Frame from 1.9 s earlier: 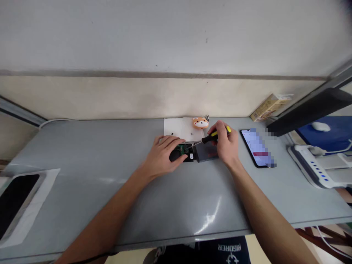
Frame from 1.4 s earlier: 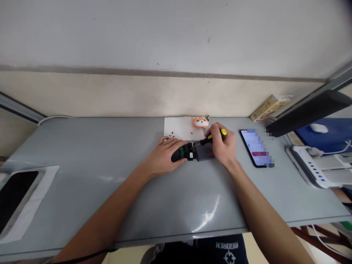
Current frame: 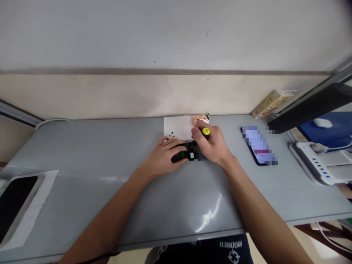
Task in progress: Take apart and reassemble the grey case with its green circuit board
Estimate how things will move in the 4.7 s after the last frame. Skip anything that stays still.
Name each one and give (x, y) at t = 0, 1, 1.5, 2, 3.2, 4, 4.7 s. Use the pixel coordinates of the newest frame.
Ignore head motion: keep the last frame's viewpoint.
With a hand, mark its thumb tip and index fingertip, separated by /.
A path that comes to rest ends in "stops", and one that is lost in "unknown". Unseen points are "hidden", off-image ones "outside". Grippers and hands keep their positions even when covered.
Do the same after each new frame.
right hand: (191, 128)/(200, 139) (201, 117)/(196, 125) (200, 120)/(207, 126) (206, 117)/(206, 125) (212, 117)/(209, 127) (216, 113)/(201, 123) (210, 119)/(208, 127)

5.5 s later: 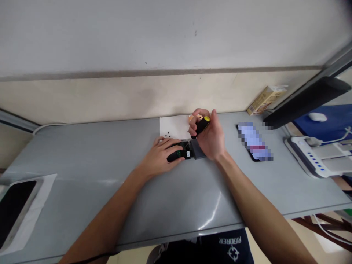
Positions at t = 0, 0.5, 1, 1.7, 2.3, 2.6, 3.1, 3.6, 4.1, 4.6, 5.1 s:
black and yellow screwdriver: (201, 126) (201, 127) (200, 127) (197, 128) (198, 130) (197, 127) (205, 119) (198, 123) (193, 126) (189, 128) (182, 130)
left hand: (182, 157)/(184, 151) (183, 157)/(184, 151) (182, 157)/(184, 151) (182, 157)/(184, 151) (182, 157)/(184, 151) (182, 157)/(185, 151) (171, 143)/(175, 143) (173, 142)/(174, 143) (160, 140)/(167, 140) (163, 144)/(169, 146) (164, 145)/(170, 146)
right hand: (212, 108)/(197, 119) (212, 109)/(197, 121) (208, 111)/(199, 123) (206, 112)/(199, 122) (202, 115)/(202, 124) (200, 116)/(197, 120) (213, 111)/(210, 113) (208, 110)/(202, 118) (201, 115)/(196, 119) (195, 119)/(192, 120) (184, 124)/(185, 125)

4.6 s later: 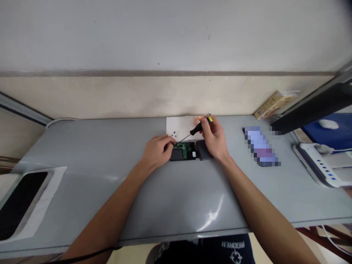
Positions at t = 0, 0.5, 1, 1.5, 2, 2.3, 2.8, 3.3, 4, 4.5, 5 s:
black and yellow screwdriver: (197, 129) (190, 131) (186, 128) (181, 127) (182, 132) (190, 131) (190, 128) (189, 129) (190, 135) (222, 140) (217, 151)
left hand: (170, 143)/(175, 145) (170, 144)/(176, 146) (170, 144)/(175, 145) (171, 144)/(176, 144) (171, 143)/(176, 145) (172, 143)/(177, 146) (171, 143)/(177, 146) (171, 144)/(178, 146) (171, 144)/(178, 146) (174, 164)/(177, 144) (178, 166)/(181, 145)
right hand: (203, 120)/(200, 121) (193, 125)/(193, 126) (174, 123)/(184, 127) (188, 115)/(177, 116) (187, 118)/(184, 122) (198, 114)/(187, 120) (202, 113)/(186, 118) (204, 112)/(191, 117) (191, 119)/(196, 124) (211, 151)/(207, 136) (211, 163)/(205, 148)

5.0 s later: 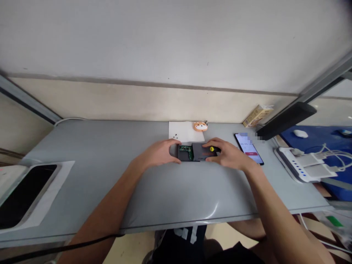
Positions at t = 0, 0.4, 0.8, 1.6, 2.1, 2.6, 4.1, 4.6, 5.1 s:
black and yellow screwdriver: (213, 149) (202, 150) (210, 131) (197, 132) (196, 133) (196, 133) (202, 133) (233, 130) (231, 133)
grey case base with green circuit board: (186, 153) (187, 154) (192, 159) (191, 151) (191, 150) (191, 150) (191, 150) (194, 150) (195, 150)
grey vented case cover: (202, 152) (193, 152) (194, 151) (191, 147) (191, 145) (191, 145) (191, 145) (194, 145) (196, 145)
left hand: (180, 162)/(182, 145) (183, 163)/(185, 138) (186, 162)/(187, 146) (183, 145)/(179, 154) (175, 137)/(178, 137) (174, 139)/(176, 135) (175, 137)/(176, 138) (190, 144)/(193, 141) (196, 147)/(200, 145)
right hand: (208, 159)/(203, 147) (197, 161)/(193, 149) (222, 118)/(212, 126) (203, 127)/(199, 132) (202, 129)/(199, 133) (202, 129)/(198, 133) (211, 124)/(204, 130) (249, 116)/(237, 126) (241, 117)/(232, 129)

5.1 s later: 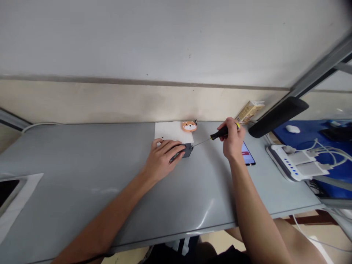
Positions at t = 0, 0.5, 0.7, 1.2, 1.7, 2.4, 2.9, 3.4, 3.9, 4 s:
black and yellow screwdriver: (218, 135) (214, 136) (208, 134) (212, 132) (186, 133) (189, 133) (196, 137) (195, 138) (189, 132) (185, 132)
left hand: (182, 151)/(185, 149) (181, 152)/(188, 150) (181, 152)/(188, 150) (178, 153)/(188, 151) (150, 135)/(154, 133) (159, 143)/(163, 142) (165, 149)/(167, 146) (168, 149)/(168, 147) (167, 149)/(166, 148) (161, 143)/(162, 144)
right hand: (228, 117)/(219, 131) (223, 120)/(220, 128) (219, 123)/(213, 123) (223, 114)/(217, 126) (197, 126)/(189, 130) (201, 125)/(192, 130) (206, 127)/(200, 132) (205, 128)/(199, 134) (202, 125)/(194, 128) (196, 127)/(189, 129)

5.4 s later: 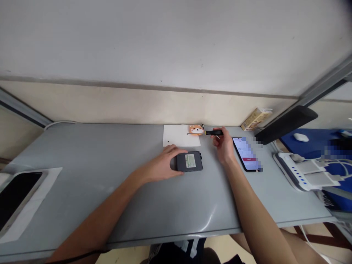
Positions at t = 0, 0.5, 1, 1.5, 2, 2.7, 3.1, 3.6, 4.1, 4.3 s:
black and yellow screwdriver: (212, 133) (212, 136) (203, 139) (203, 140) (203, 139) (197, 136) (190, 140) (206, 136) (218, 139) (217, 139)
grey vented case cover: (190, 170) (188, 156) stops
left hand: (182, 175)/(188, 154) (179, 151)/(173, 162) (171, 150)/(177, 151) (172, 154)/(180, 153) (171, 153)/(179, 152) (171, 155)/(178, 157) (152, 143)/(159, 146) (180, 159)/(187, 153) (185, 158)/(190, 152) (186, 157)/(190, 152)
right hand: (223, 126)/(214, 130) (224, 125)/(216, 132) (214, 127)/(205, 135) (214, 127)/(205, 135) (214, 128)/(205, 134) (211, 129)/(202, 132) (199, 134)/(193, 137) (217, 129)/(210, 132) (229, 130)/(224, 135) (227, 130)/(222, 135)

